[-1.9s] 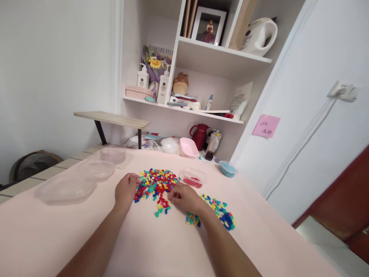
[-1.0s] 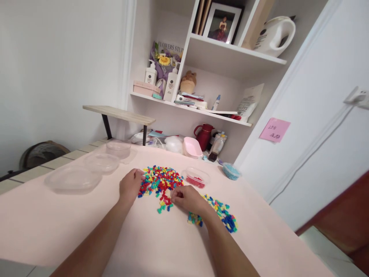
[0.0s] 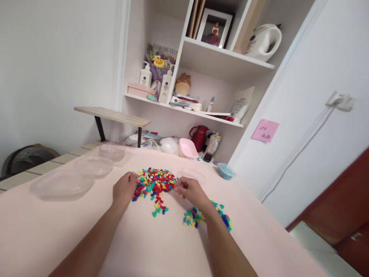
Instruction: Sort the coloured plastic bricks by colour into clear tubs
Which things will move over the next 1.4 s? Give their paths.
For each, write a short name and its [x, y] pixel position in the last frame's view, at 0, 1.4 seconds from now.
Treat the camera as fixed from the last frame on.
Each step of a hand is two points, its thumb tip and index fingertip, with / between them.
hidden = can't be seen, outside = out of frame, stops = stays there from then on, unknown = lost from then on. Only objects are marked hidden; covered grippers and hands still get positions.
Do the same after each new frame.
right hand: [177, 189]/[176, 190] [171, 194]/[166, 193]

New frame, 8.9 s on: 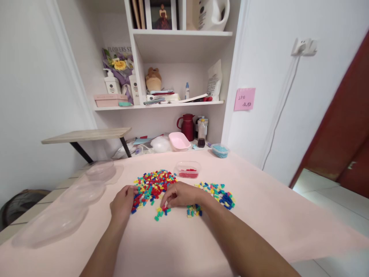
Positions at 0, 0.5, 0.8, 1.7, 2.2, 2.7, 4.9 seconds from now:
red plastic brick: [165, 209] [168, 203] [171, 200] [192, 158] [191, 159] hidden hidden
right hand: [168, 208]/[162, 208] [171, 205]/[166, 207] [175, 196]/[168, 200] [194, 159]/[192, 161] [193, 159]/[192, 161] [195, 159]/[192, 159] [184, 164]/[180, 164]

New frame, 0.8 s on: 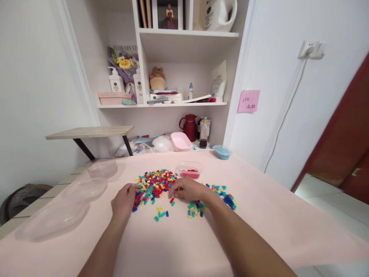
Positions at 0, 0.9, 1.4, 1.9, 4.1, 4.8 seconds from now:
red plastic brick: [172, 199] [194, 158] [194, 159] hidden hidden hidden
right hand: [177, 196]/[170, 200] [196, 159]/[194, 161] [195, 160]/[194, 161] [197, 159]/[195, 159] [186, 164]/[183, 164] [179, 180]/[174, 181]

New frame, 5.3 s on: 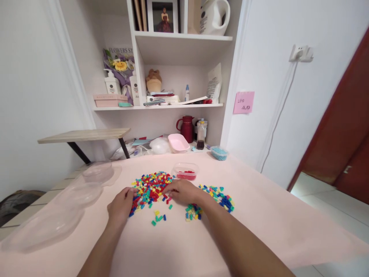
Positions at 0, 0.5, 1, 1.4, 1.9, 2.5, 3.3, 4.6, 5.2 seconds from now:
red plastic brick: [168, 200] [168, 200] [172, 199] [179, 169] hidden hidden hidden hidden hidden
right hand: [171, 194]/[163, 195] [173, 197]/[169, 197] [175, 203]/[171, 199] [182, 172]/[179, 170] [187, 164]/[184, 166] [168, 201]/[168, 200] [183, 168]/[181, 167] [163, 200]/[155, 204] [147, 230]/[152, 215]

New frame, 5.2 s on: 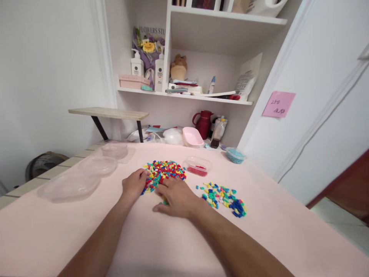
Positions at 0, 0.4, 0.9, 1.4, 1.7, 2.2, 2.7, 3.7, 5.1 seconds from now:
small bunch of green, yellow and blue bricks: [165, 202] [190, 203] hidden hidden hidden hidden hidden hidden hidden
right hand: [155, 210]/[160, 197] [194, 194]/[193, 193] [192, 206]/[189, 206] [184, 177]/[174, 175] [168, 192]/[155, 182] [162, 195]/[150, 185] [175, 181]/[164, 175] [156, 206]/[146, 209] [201, 150]/[192, 156]

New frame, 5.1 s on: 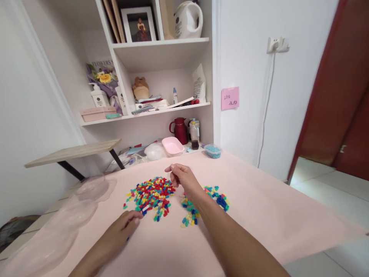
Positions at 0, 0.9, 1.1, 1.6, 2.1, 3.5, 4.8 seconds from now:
left hand: [141, 220]/[139, 220] [146, 222]/[141, 234] [143, 203]/[143, 211] [165, 215]/[162, 192] [131, 199]/[132, 192] [126, 203]/[133, 205] [128, 207]/[137, 207]
right hand: [170, 165]/[166, 173] [163, 209]/[162, 212] [160, 191]/[157, 195] [166, 175]/[161, 177] [167, 201]/[166, 200] [200, 179]/[196, 171] [170, 208]/[163, 213]

